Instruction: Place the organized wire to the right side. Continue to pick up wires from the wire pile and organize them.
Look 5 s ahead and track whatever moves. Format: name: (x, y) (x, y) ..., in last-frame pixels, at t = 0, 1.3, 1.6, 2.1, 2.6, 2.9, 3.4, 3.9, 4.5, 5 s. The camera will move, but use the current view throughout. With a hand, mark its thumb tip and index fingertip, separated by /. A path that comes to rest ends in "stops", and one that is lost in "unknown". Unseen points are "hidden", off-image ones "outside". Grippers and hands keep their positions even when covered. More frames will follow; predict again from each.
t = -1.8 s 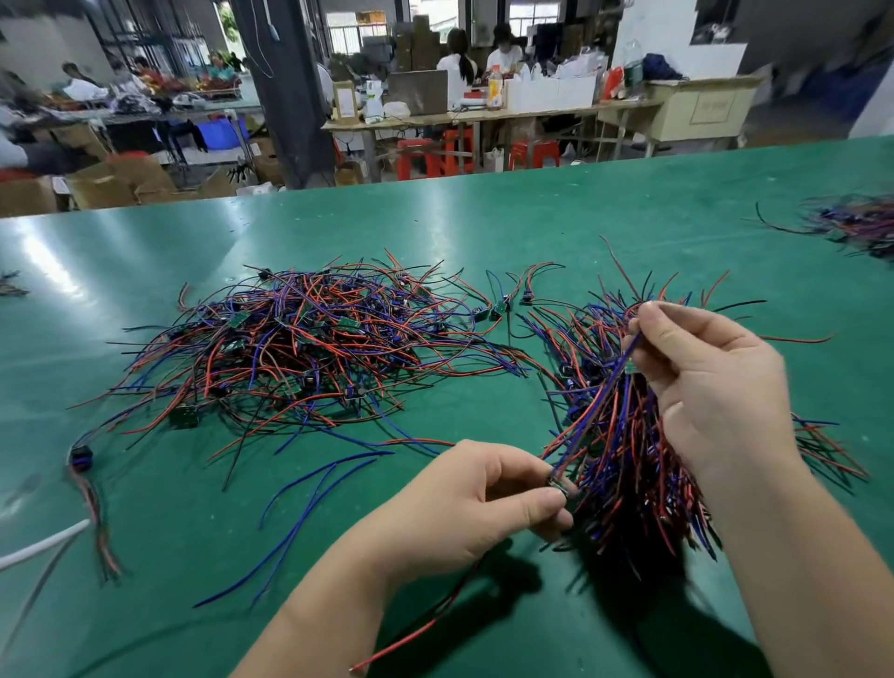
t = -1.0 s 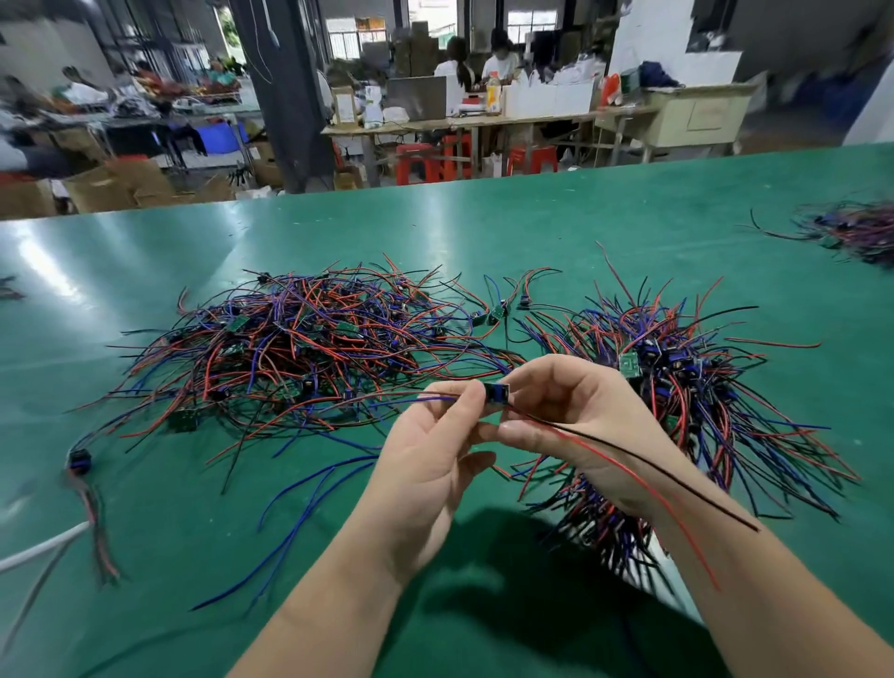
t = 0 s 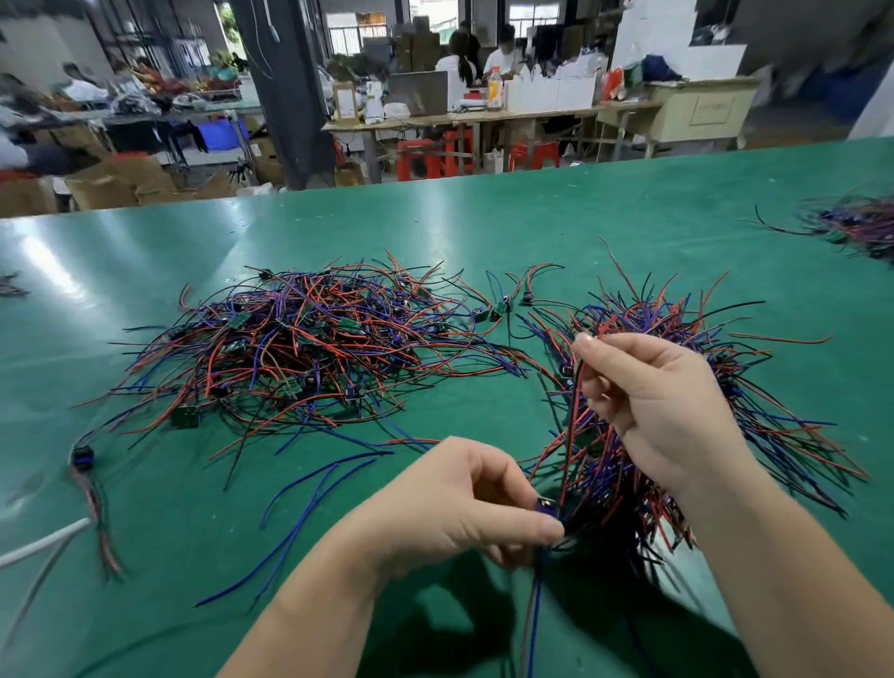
small circuit board with red, black and blue wires: (548, 514) (628, 360) stops
small circuit board with red, black and blue wires: hidden (368, 404) (398, 435) (518, 400) (576, 366) (576, 365) (563, 395) (525, 417) (532, 446) (543, 487)
left hand: (558, 539)/(532, 522) (411, 431)/(401, 416) (411, 419)/(403, 422) (544, 434)/(560, 423) (470, 384)/(474, 344) (498, 400)/(509, 395) (552, 427)/(555, 435) (533, 430)/(525, 432) (537, 452)/(523, 471) (537, 484)/(533, 500)
right hand: (574, 342)/(587, 352) (625, 325)/(639, 284) (582, 360)/(567, 331) (489, 443)/(478, 369) (612, 310)/(523, 330) (596, 317)/(523, 333) (574, 346)/(578, 327) (525, 387)/(499, 397) (568, 353)/(572, 366) (664, 298)/(625, 320)

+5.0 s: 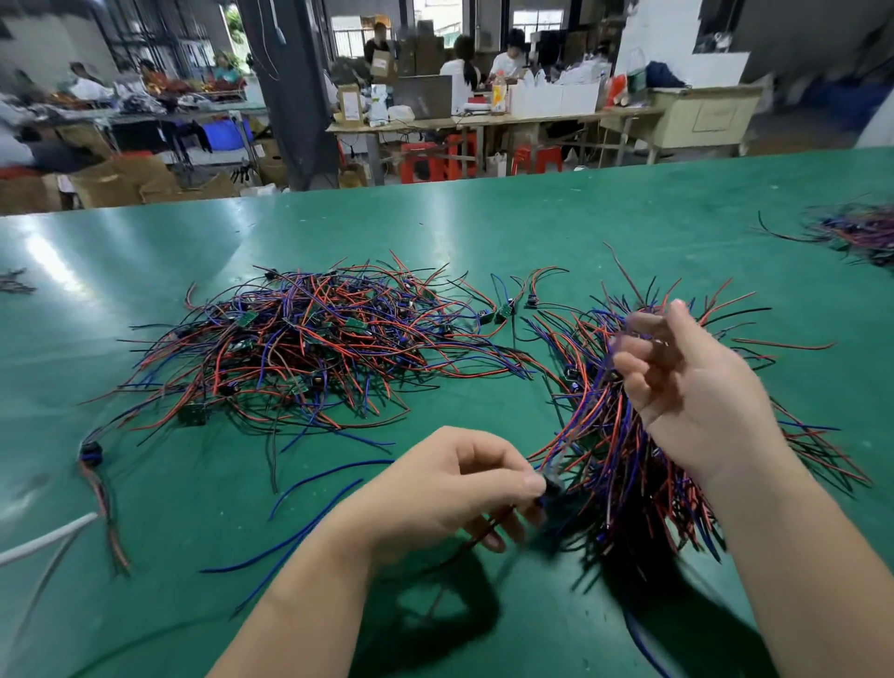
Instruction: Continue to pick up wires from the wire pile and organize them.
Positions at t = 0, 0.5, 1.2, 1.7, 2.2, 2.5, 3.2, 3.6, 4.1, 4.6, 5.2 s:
small circuit board with red, black and blue wires: (550, 488) (473, 374) (556, 380) (540, 523) (527, 503) (505, 421) (649, 357) (649, 357) (649, 357) hidden hidden
short loose blue wire: hidden hidden hidden hidden hidden hidden hidden (334, 434) (543, 374) (541, 261) hidden
left hand: (546, 484)/(543, 500) (490, 384)/(482, 373) (505, 381)/(520, 400) (544, 542)/(537, 540) (535, 532)/(523, 529) (500, 429)/(511, 451) (348, 423)/(327, 414) (340, 345)/(336, 334) (518, 448)/(523, 428) (336, 401)/(331, 382) (337, 338)/(339, 334)
right hand: (671, 303)/(633, 323) (491, 453)/(486, 391) (554, 356)/(539, 374) (540, 374)/(528, 391) (582, 332)/(544, 350) (492, 441)/(490, 408) (596, 352)/(604, 301) (592, 354)/(590, 310) (545, 388)/(525, 370) (525, 275)/(524, 270) (507, 403)/(489, 407)

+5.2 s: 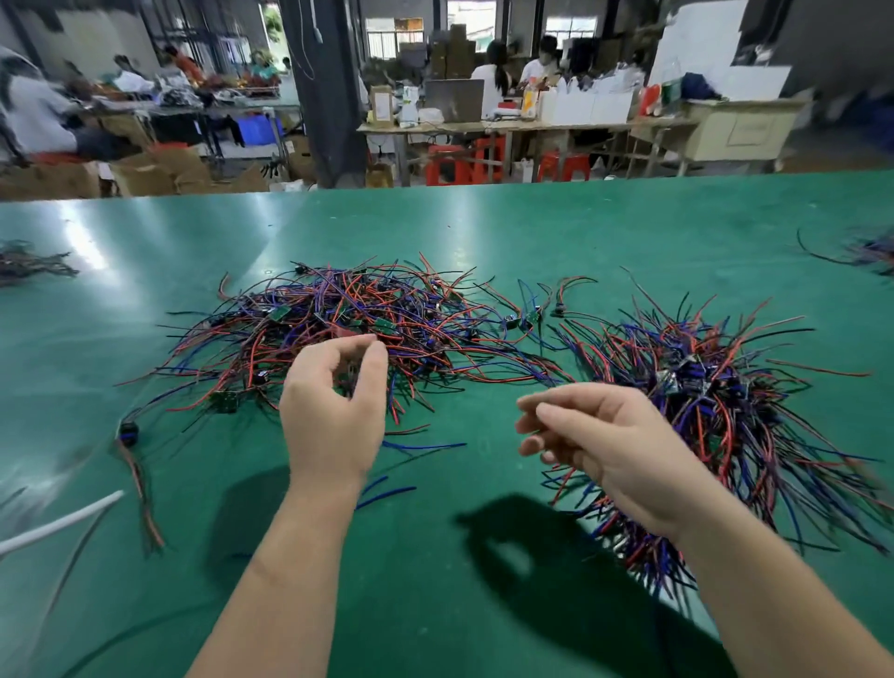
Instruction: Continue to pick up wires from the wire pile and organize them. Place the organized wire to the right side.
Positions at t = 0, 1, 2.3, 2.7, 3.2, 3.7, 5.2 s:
small green circuit board with red and black wires: (358, 366) (595, 371) (569, 435) (558, 464) (598, 183) hidden hidden
small circuit board with red, black and blue wires: hidden hidden hidden hidden hidden (383, 354) (450, 371)
left hand: (373, 337)/(373, 334) (503, 392)/(504, 399) (593, 492)/(572, 510) (564, 484)/(537, 502) (357, 408)/(337, 405) (389, 352)/(395, 334) (464, 372)/(478, 340)
right hand: (536, 412)/(518, 415) (591, 384)/(566, 336) (560, 380)/(524, 386) (537, 399)/(534, 423) (548, 188)/(551, 249) (511, 378)/(484, 412) (530, 406)/(520, 410)

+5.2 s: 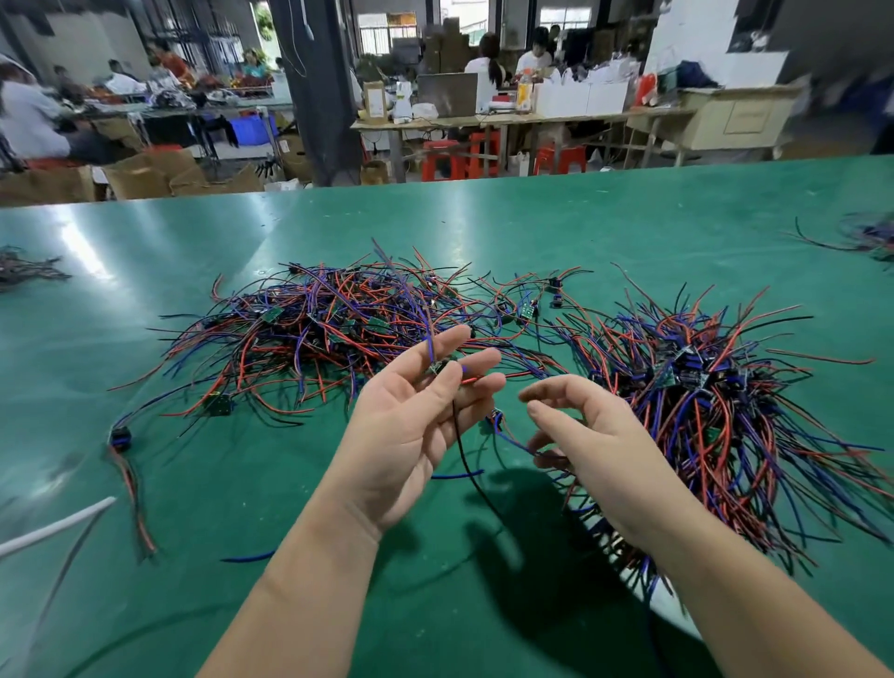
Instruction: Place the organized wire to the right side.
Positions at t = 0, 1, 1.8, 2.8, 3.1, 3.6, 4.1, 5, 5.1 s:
small circuit board with red, black and blue wires: (443, 369) (448, 359) (432, 364) (539, 439) (538, 455) (557, 500) (553, 513) (459, 346) (470, 349)
small circuit board with red, black and blue wires: (493, 419) (479, 428) hidden hidden hidden (409, 438) (409, 438) hidden hidden
left hand: (457, 370)/(470, 337) (444, 360)/(455, 312) (422, 349)/(455, 331) (545, 424)/(544, 436) (551, 456)/(537, 465) (562, 514)/(542, 505) (566, 499)/(594, 484) (466, 382)/(469, 360) (492, 380)/(475, 359)
right hand: (525, 403)/(515, 406) (558, 391)/(533, 350) (440, 510)/(420, 432) (537, 409)/(525, 401) (551, 393)/(553, 408) (629, 339)/(641, 340) (703, 318)/(669, 345) (492, 492)/(470, 429) (490, 472)/(484, 392)

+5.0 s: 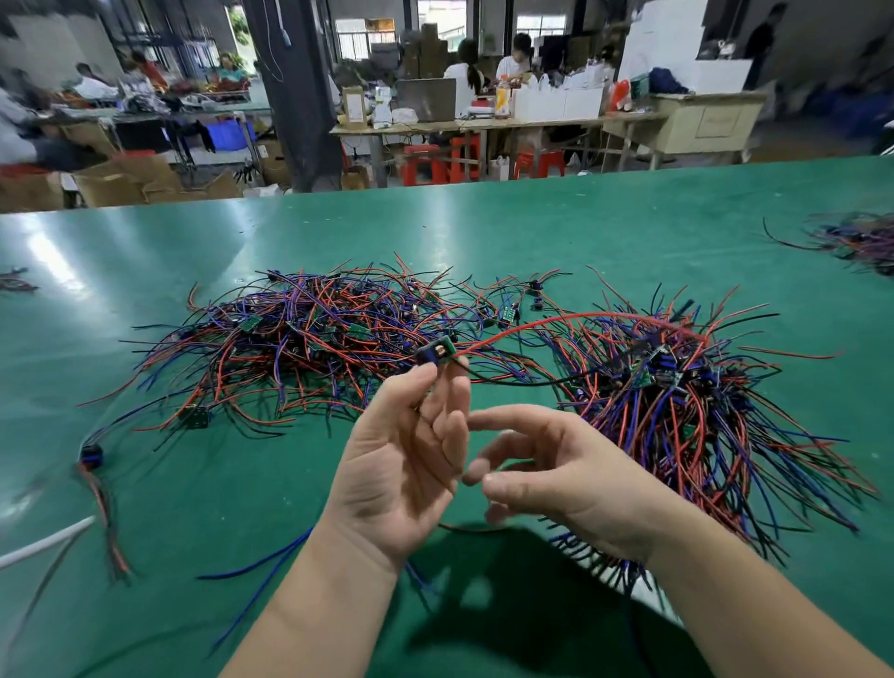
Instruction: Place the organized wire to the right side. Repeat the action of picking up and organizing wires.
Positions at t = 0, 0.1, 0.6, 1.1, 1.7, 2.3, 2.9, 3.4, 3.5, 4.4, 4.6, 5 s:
small circuit board with red, black and blue wires: (437, 352) (450, 355) (513, 407) (521, 415) (511, 412) (645, 370) hidden hidden hidden hidden hidden hidden
small circuit board with red, black and blue wires: hidden hidden hidden hidden hidden (390, 443) (514, 421) (526, 419) (527, 413) (542, 441) (564, 475) (520, 401)
left hand: (445, 388)/(449, 365) (471, 385)/(456, 364) (543, 419)/(526, 389) (542, 425)/(535, 418) (536, 421)/(530, 388) (421, 437)/(412, 416) (525, 439)/(490, 328) (523, 428)/(522, 426) (502, 407)/(519, 423) (555, 466)/(542, 468) (577, 501)/(591, 464) (523, 424)/(498, 399)
right hand: (475, 497)/(452, 434) (472, 477)/(465, 397) (524, 399)/(516, 403) (660, 312)/(644, 324) (520, 392)/(504, 393) (656, 329)/(703, 278) (521, 406)/(501, 382) (530, 409)/(509, 409) (539, 403)/(518, 398) (596, 341)/(574, 357) (662, 314)/(634, 324) (545, 402)/(538, 371)

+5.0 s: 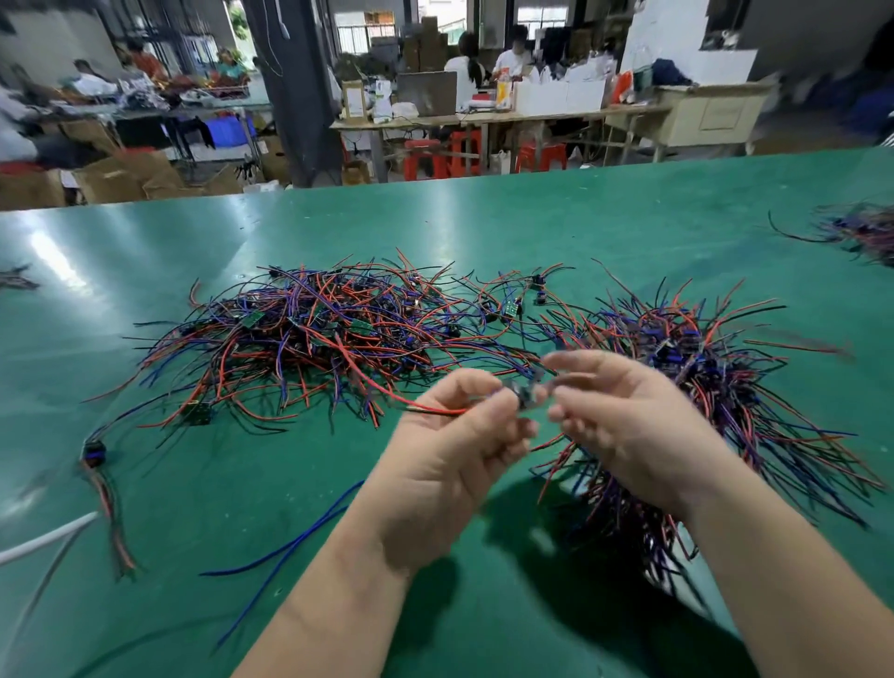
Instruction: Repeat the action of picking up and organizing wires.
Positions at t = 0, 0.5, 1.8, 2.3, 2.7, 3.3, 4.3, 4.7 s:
small circuit board with red, black and blue wires: (525, 396) (558, 396) (612, 328) hidden hidden hidden hidden hidden
small circuit board with red, black and blue wires: hidden hidden hidden hidden hidden (294, 390) (304, 414) (434, 433)
left hand: (530, 419)/(503, 394) (549, 434)/(547, 394) (423, 373)/(429, 384) (333, 423)/(328, 398) (345, 419)/(315, 393) (290, 388)/(291, 378) (303, 420)/(314, 406) (442, 493)/(429, 465)
right hand: (550, 397)/(543, 366) (566, 375)/(554, 379) (594, 340)/(607, 307) (607, 355)/(601, 323) (584, 369)/(567, 345) (572, 379)/(553, 360) (579, 382)/(564, 363) (494, 451)/(490, 369)

